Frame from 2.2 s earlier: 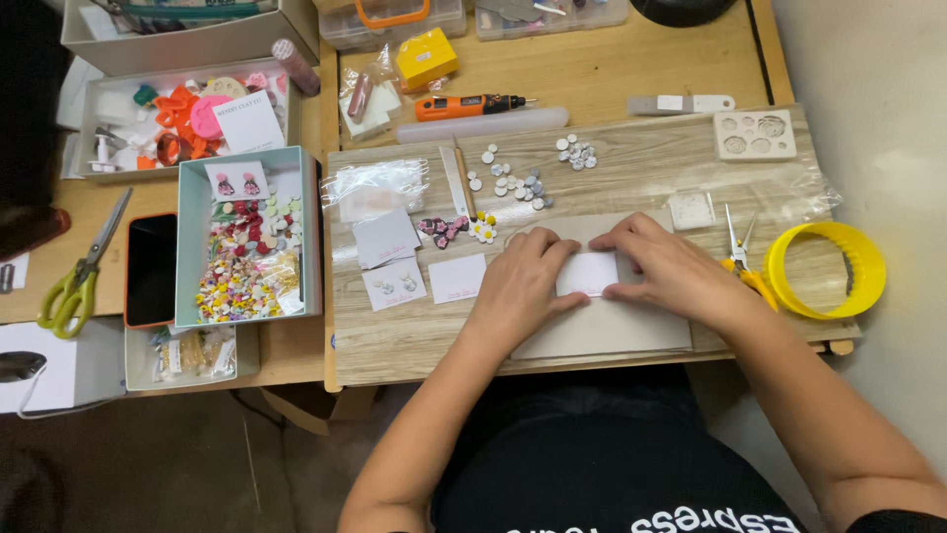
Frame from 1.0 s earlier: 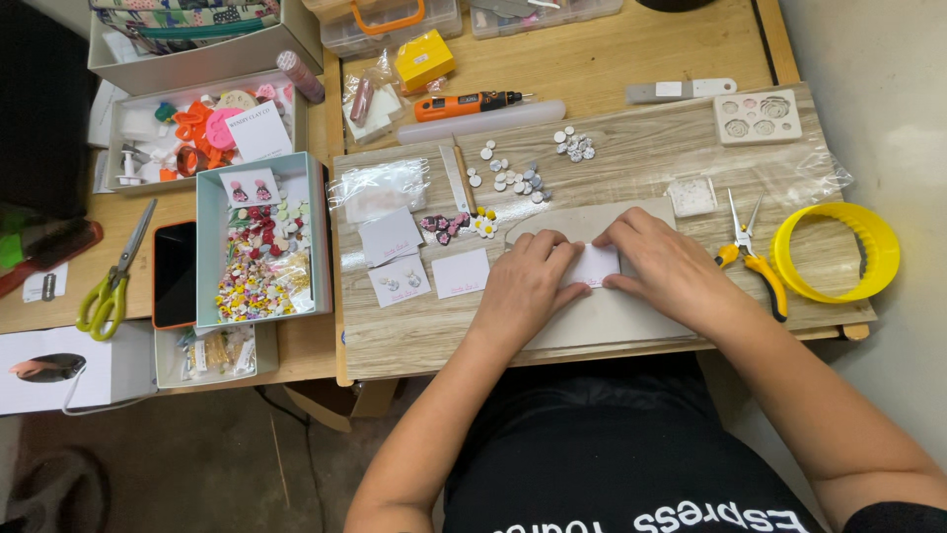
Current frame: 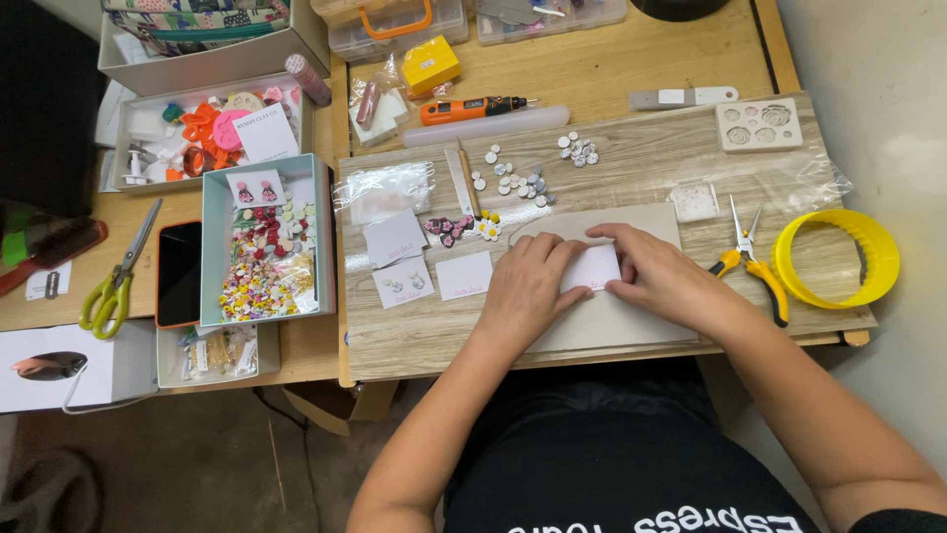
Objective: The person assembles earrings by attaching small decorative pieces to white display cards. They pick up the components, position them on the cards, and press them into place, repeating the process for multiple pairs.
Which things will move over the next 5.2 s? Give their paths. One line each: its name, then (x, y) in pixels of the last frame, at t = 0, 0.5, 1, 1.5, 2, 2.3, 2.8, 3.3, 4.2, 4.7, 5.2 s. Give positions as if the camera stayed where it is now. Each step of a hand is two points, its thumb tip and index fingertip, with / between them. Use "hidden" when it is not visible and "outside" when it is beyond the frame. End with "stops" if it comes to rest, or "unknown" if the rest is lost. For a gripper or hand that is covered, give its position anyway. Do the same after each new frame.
white display card: (592, 268) (590, 270) (596, 269) (625, 250) (591, 260) (575, 263) (566, 268) (527, 239) (493, 199) (516, 227) (567, 255)
gray and white disc earring: (542, 200) (542, 200) (542, 200) (542, 200) (542, 200) (542, 200) (542, 200) (542, 200) (544, 198) (567, 231) (572, 261)
left hand: (585, 289)/(581, 246) (588, 290)/(576, 248) (595, 296)/(579, 248) (596, 299)/(579, 235) (569, 259)/(567, 250) (549, 259)/(550, 257) (546, 265)/(543, 258) (505, 233)/(509, 228) (472, 194)/(483, 192) (502, 222)/(502, 215) (564, 255)/(571, 245)
right hand: (613, 288)/(597, 235) (609, 266)/(604, 231) (615, 261)/(608, 230) (655, 238)/(644, 215) (609, 256)/(603, 230) (596, 259)/(592, 253) (587, 266)/(580, 259) (565, 207)/(563, 199) (548, 208)/(550, 202) (577, 229)/(574, 225) (584, 261)/(579, 249)

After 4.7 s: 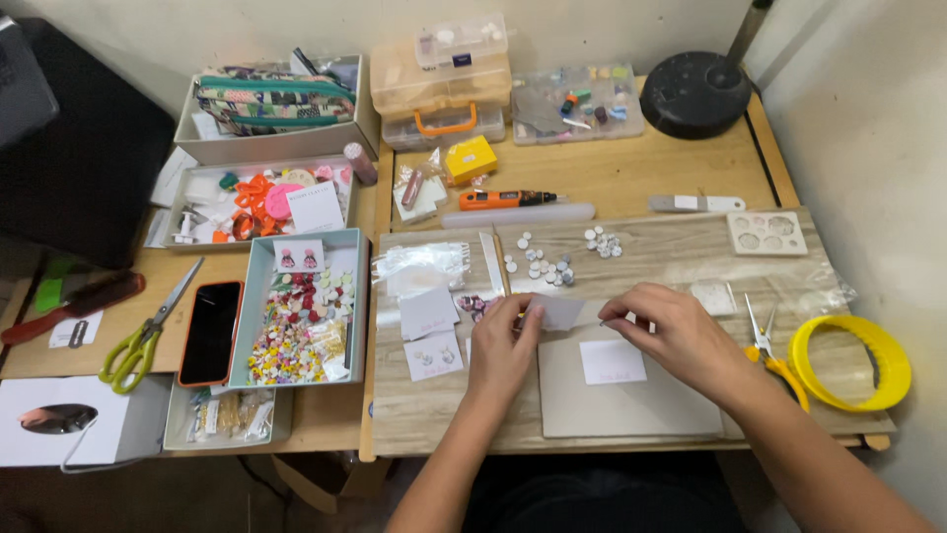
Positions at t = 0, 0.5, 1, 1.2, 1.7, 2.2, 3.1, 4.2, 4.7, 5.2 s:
white display card: (552, 312) (602, 343) (605, 342) (603, 341) (601, 336) (600, 334) (602, 337) (599, 350) (558, 329) (537, 301)
gray and white disc earring: (601, 320) (606, 349) (609, 352) (606, 352) (601, 352) (602, 351) (601, 347) (596, 350) (544, 324) hidden
left hand: (540, 308)/(538, 300) (599, 343)/(605, 334) (596, 343)/(606, 334) (596, 344)/(606, 333) (592, 340)/(600, 327) (586, 338)/(592, 323) (589, 345)/(595, 322) (603, 355)/(596, 328) (549, 325)/(548, 310) (530, 290)/(531, 284)
right hand: (611, 319)/(607, 315) (618, 350)/(613, 339) (616, 346)/(609, 343) (615, 348)/(608, 342) (611, 350)/(605, 343) (611, 343)/(607, 337) (614, 339)/(612, 334) (609, 340)/(610, 329) (580, 282)/(578, 273) (557, 258)/(554, 249)

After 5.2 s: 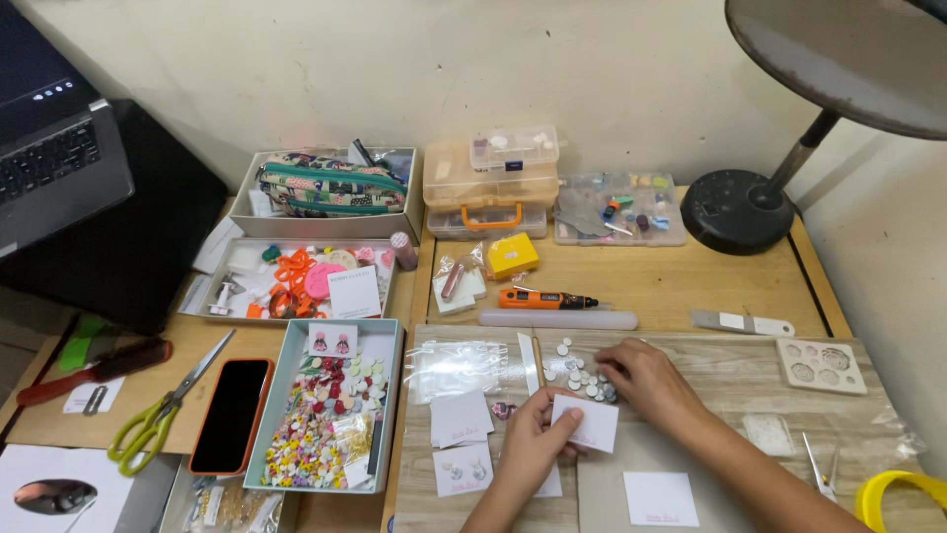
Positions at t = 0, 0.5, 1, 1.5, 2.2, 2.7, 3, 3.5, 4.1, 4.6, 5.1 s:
white display card: (584, 423) (584, 425) (581, 422) (590, 436) (638, 452) (639, 446) (643, 459) (654, 475) (661, 482) (655, 475) (655, 472)
gray and white disc earring: hidden hidden hidden hidden hidden hidden (624, 456) (629, 471) (635, 475) stops
gray and white disc earring: (610, 392) (610, 392) (606, 387) (643, 425) (668, 456) (664, 469) (671, 463) (673, 455) (679, 459) (677, 482) (670, 473)
left hand: (578, 411)/(578, 402) (576, 411)/(577, 404) (575, 411)/(575, 401) (591, 427)/(578, 418) (641, 448)/(647, 428) (643, 447)/(649, 424) (654, 458)/(655, 432) (652, 471)/(657, 417) (676, 476)/(667, 467) (647, 474)/(640, 417) (656, 472)/(651, 444)
right hand: (601, 369)/(597, 359) (602, 361)/(592, 357) (604, 379)/(611, 376) (648, 425)/(648, 418) (683, 460)/(681, 451) (683, 476)/(681, 468) (688, 465)/(683, 459) (690, 460)/(684, 450) (695, 461)/(692, 450) (693, 478)/(687, 473) (689, 473)/(683, 470)

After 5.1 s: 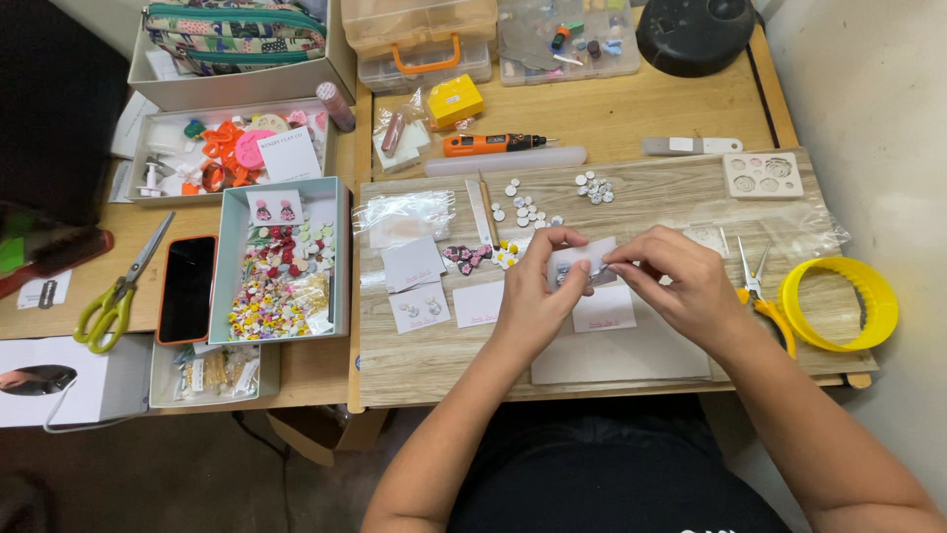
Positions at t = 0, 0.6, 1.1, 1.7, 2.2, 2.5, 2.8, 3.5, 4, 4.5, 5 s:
white display card: (583, 265) (588, 271) (592, 273) (588, 272) (578, 272) (572, 270) (565, 272) (614, 241) (683, 251) (679, 257) (673, 252)
gray and white disc earring: (562, 274) (570, 280) (569, 276) (567, 272) (556, 273) (550, 270) (545, 272) (596, 240) (665, 248) hidden hidden
gray and white disc earring: (599, 268) (605, 273) (605, 274) (604, 274) (596, 274) (590, 273) (585, 274) (633, 246) (702, 259) (698, 265) (692, 260)
left hand: (584, 264)/(580, 241) (592, 272)/(591, 248) (577, 262)/(590, 246) (583, 268)/(574, 227) (590, 268)/(565, 226) (583, 265)/(570, 243) (581, 269)/(569, 251) (631, 237)/(620, 228) (696, 247)/(685, 243) (693, 253)/(681, 251) (687, 248)/(676, 245)
right hand: (615, 261)/(609, 259) (620, 259)/(620, 246) (622, 262)/(618, 255) (627, 271)/(624, 251) (613, 270)/(610, 253) (607, 273)/(603, 256) (603, 273)/(598, 256) (677, 226)/(671, 217) (719, 242)/(726, 240) (717, 244)/(723, 243) (709, 250)/(721, 249)

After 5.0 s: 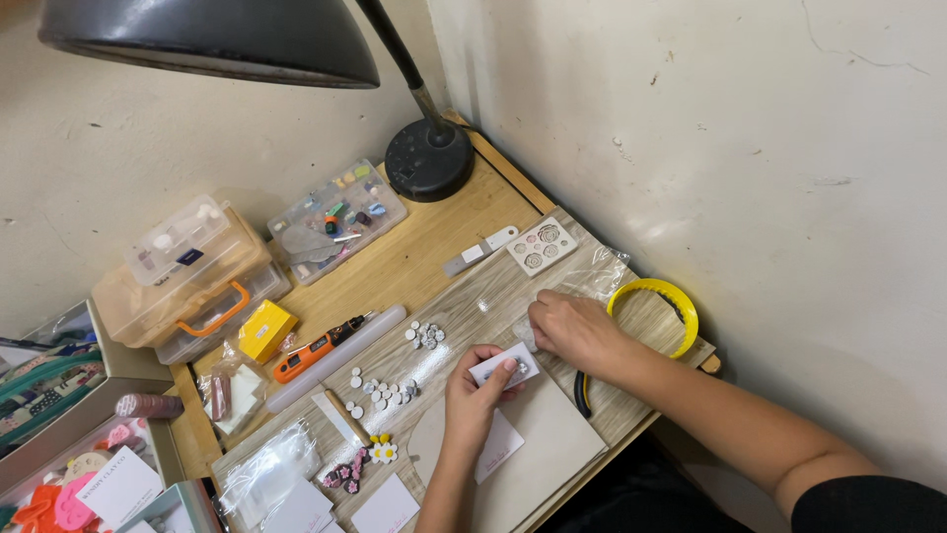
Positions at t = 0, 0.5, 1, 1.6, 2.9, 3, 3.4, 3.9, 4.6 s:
gray and white disc earring: (522, 366) (517, 366) (517, 371) (514, 369) (508, 378) stops
left hand: (512, 360)/(504, 359) (507, 361)/(500, 360) (506, 366)/(502, 363) (502, 363)/(495, 359) (499, 374)/(500, 370) stops
right hand: (539, 335)/(546, 330) (535, 333)/(539, 327) (518, 339)/(524, 335) (514, 341)/(509, 335) (513, 358)/(513, 356) (514, 361)/(512, 359) (513, 365)/(510, 363) (511, 366)/(506, 364) (506, 372)/(502, 372)

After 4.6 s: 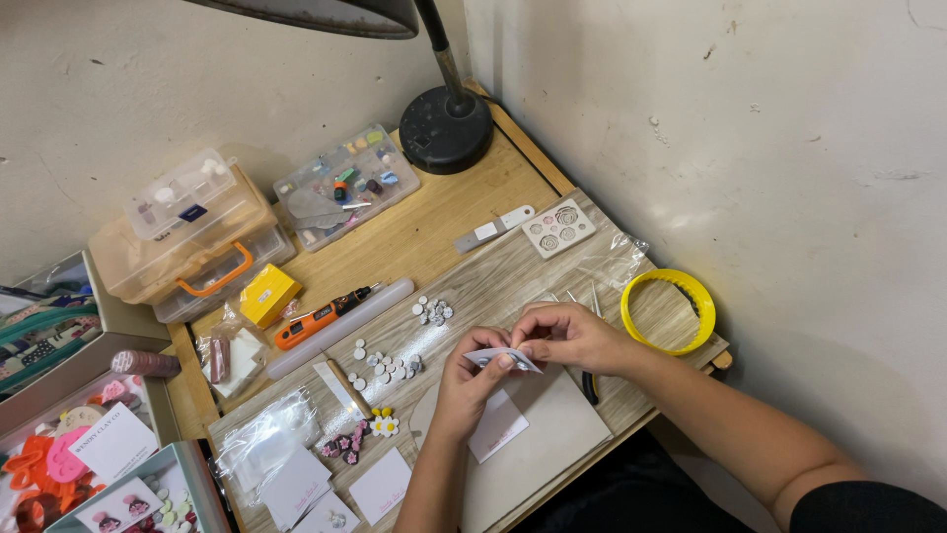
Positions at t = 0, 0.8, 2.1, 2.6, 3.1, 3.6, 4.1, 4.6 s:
white display card: (503, 360) (504, 359) (506, 343) (517, 346) stops
gray and white disc earring: (521, 364) (520, 364) (515, 344) (529, 346) (531, 349) stops
left hand: (509, 355)/(505, 350) (507, 357)/(501, 352) (483, 339)/(488, 331) (495, 338)/(501, 328) (497, 338)/(503, 327) stops
right hand: (521, 352)/(515, 352) (520, 348)/(514, 353) (546, 316)/(550, 309) (551, 322)/(559, 319) (549, 320)/(555, 317) (547, 320)/(554, 316) stops

